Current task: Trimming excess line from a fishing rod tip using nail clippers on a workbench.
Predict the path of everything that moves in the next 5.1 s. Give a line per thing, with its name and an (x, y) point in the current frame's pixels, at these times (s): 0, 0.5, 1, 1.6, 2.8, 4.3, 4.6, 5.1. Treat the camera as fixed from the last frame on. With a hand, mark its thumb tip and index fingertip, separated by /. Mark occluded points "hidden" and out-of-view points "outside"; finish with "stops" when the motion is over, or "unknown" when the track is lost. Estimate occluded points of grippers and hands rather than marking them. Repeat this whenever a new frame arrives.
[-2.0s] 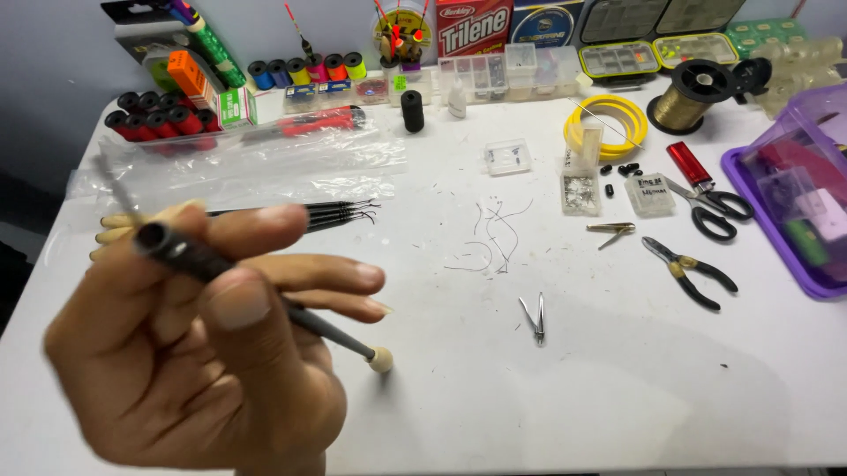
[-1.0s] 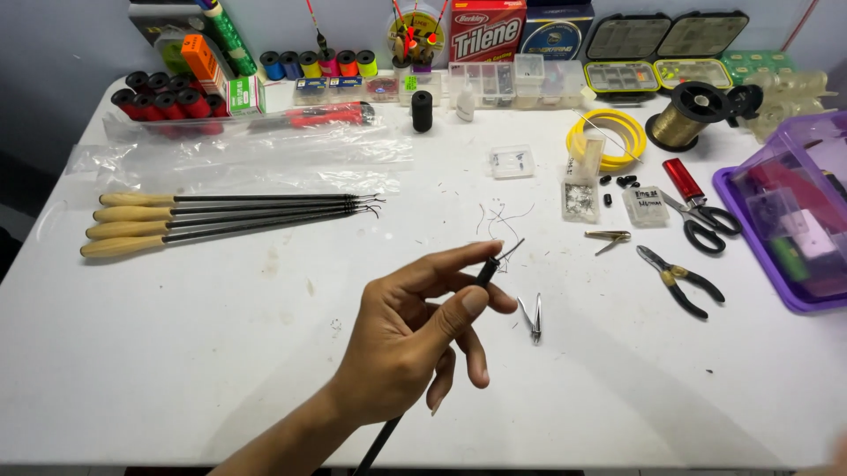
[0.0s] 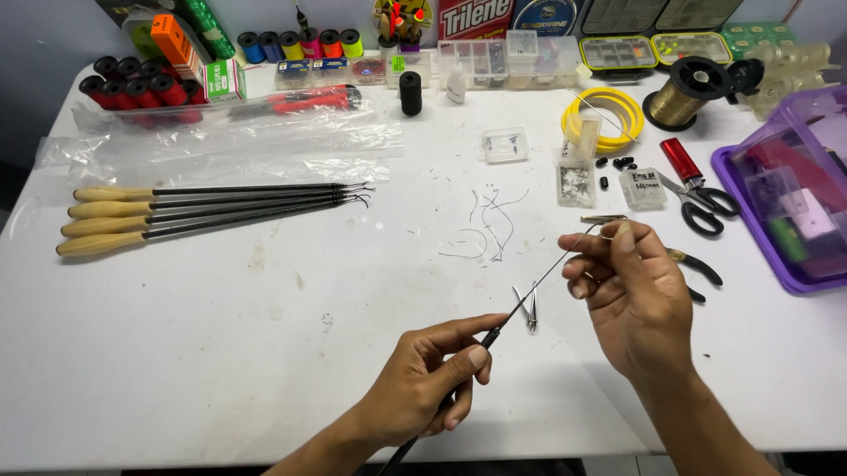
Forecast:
black telescopic fishing rod with wooden handle: (487, 341) (491, 334) (484, 361) (485, 349) (489, 348) (481, 348) (477, 343) (477, 360)
left hand: (481, 351)/(506, 316) (483, 348)/(510, 307) (469, 381)/(497, 347) (476, 363)/(501, 326) (481, 363)/(504, 328) (476, 360)/(484, 321) (472, 356)/(480, 328) (477, 349)/(487, 333)
right hand: (623, 235)/(608, 236) (538, 287)/(532, 283) (643, 202)/(641, 200) (567, 259)/(564, 254) (581, 243)/(578, 240) (537, 244)/(538, 247) (545, 227)/(547, 228) (550, 220)/(553, 223)

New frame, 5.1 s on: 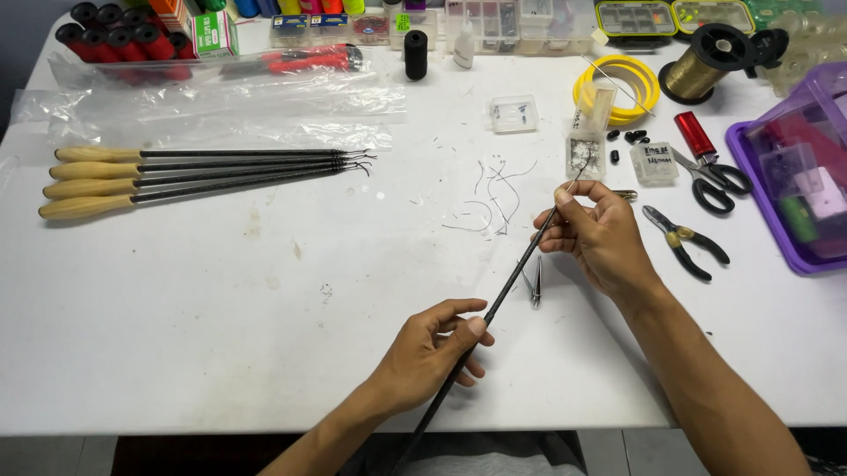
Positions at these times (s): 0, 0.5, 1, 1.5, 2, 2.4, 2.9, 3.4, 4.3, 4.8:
black telescopic fishing rod with wooden handle: (479, 333) (465, 331) (468, 326) (479, 336) (475, 345) (457, 353) (435, 326) (436, 303) stops
silver nail clippers: (535, 286) (535, 286) (535, 286) (535, 286) (535, 286) (535, 286) (518, 242) (526, 135) (511, 126) (510, 129)
left hand: (480, 321)/(489, 307) (481, 248)/(498, 275) (415, 238)/(419, 253) (510, 249)/(509, 264) (517, 264)/(512, 260) (490, 276)/(497, 261) (457, 265)/(463, 249) (449, 263)/(454, 248) stops
right hand: (558, 193)/(561, 197) (559, 195)/(559, 195) (565, 190)/(565, 190) (545, 207)/(545, 208) (536, 206)/(534, 208) (537, 211)/(523, 216) (519, 260)/(532, 272) (526, 146)/(547, 128) (510, 147)/(520, 131) (511, 150)/(519, 135)

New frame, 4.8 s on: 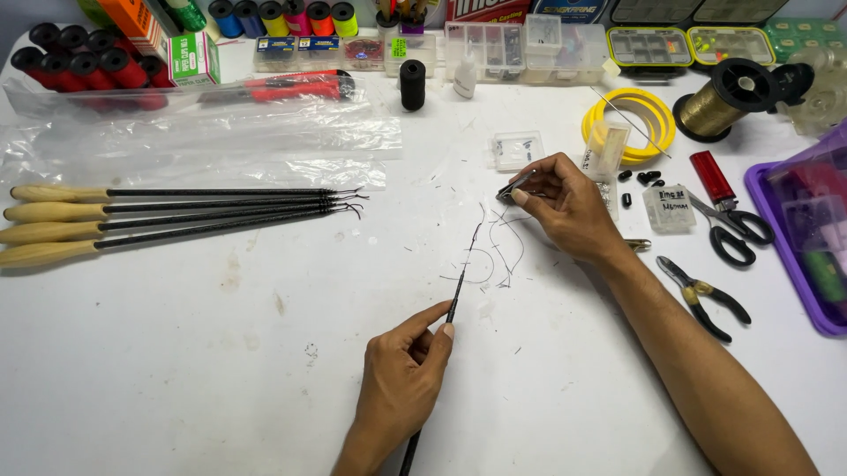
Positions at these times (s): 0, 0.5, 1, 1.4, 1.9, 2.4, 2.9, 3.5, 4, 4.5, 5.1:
black telescopic fishing rod with wooden handle: (431, 369) (432, 369) (432, 370) (430, 369) (431, 368) (431, 368) (431, 368) (440, 374) (465, 398) (478, 410) (497, 398)
silver nail clippers: (516, 184) (516, 185) (530, 172) (551, 139) (544, 143) (542, 144) (543, 144) (558, 172) (598, 347) (575, 385) (571, 389)
left hand: (448, 329)/(454, 306) (447, 330)/(453, 307) (449, 331)/(455, 308) (447, 329)/(453, 307) (446, 329)/(452, 306) (447, 329)/(453, 307) (447, 329)/(453, 307) (455, 331)/(461, 322) (483, 348)/(501, 350) (498, 362)/(518, 363) (515, 368)/(526, 370)
right hand: (516, 195)/(524, 179) (517, 194)/(523, 180) (524, 179)/(536, 165) (543, 143)/(563, 138) (535, 150)/(555, 144) (534, 150)/(552, 146) (533, 151)/(552, 146) (552, 179)/(574, 172) (597, 363)/(634, 355) (571, 399)/(604, 391) (569, 404)/(605, 399)

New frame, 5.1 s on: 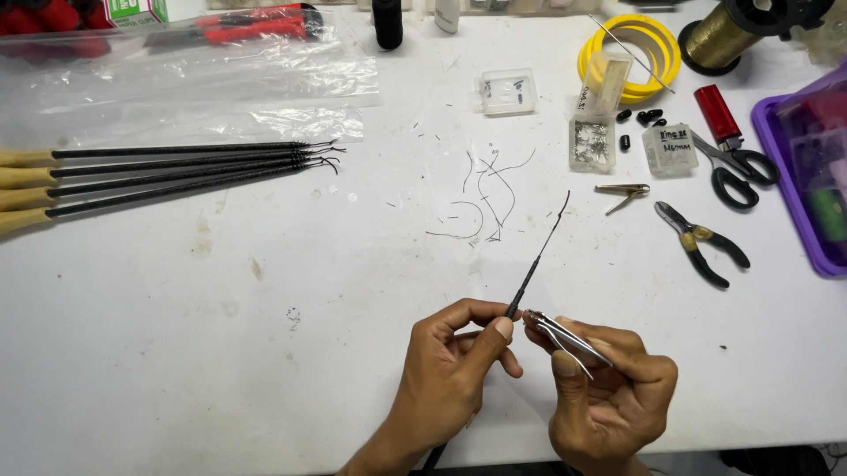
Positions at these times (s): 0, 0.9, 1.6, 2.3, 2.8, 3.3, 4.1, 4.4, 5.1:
black telescopic fishing rod with wooden handle: (490, 352) (496, 334) stops
silver nail clippers: (566, 340) (558, 334) (553, 332) stops
right hand: (564, 355)/(602, 348) (548, 348)/(588, 342) (545, 349)/(582, 342) (544, 350)/(581, 342) (542, 351)/(580, 339) (542, 352)/(578, 339) (539, 355)/(578, 342) stops

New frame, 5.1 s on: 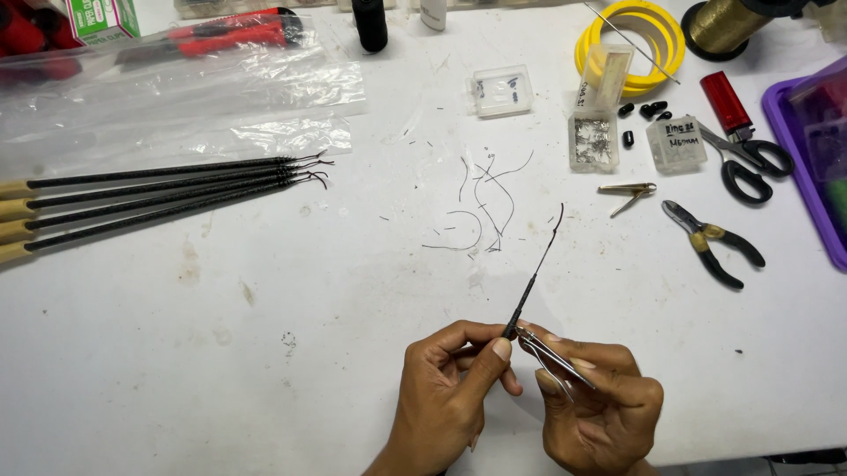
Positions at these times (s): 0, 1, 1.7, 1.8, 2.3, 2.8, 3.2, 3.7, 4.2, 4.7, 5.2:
black telescopic fishing rod with wooden handle: (495, 358) (498, 358) (500, 358) (501, 360) (502, 364) (507, 357) (488, 366) (458, 370) (442, 355) stops
silver nail clippers: (556, 360) (578, 349) (590, 349) (593, 349) (608, 308) (571, 267) (572, 229) (550, 217) (523, 148) (523, 153) (527, 147)
left hand: (505, 341)/(522, 342) (505, 341)/(525, 341) (507, 341)/(532, 339) (508, 341)/(530, 338) (516, 346)/(528, 330) (519, 345)/(529, 333) (483, 314)/(494, 362) (478, 312)/(494, 318) (455, 304)/(473, 307) stops
right hand: (548, 379)/(588, 369) (566, 374)/(612, 354) (589, 364)/(623, 330) (596, 362)/(632, 324) (601, 331)/(598, 312) (539, 301)/(564, 266) (533, 270)/(563, 233) (560, 201)/(551, 220) (519, 156)/(541, 137) (515, 159)/(539, 148) (516, 154)/(544, 139)

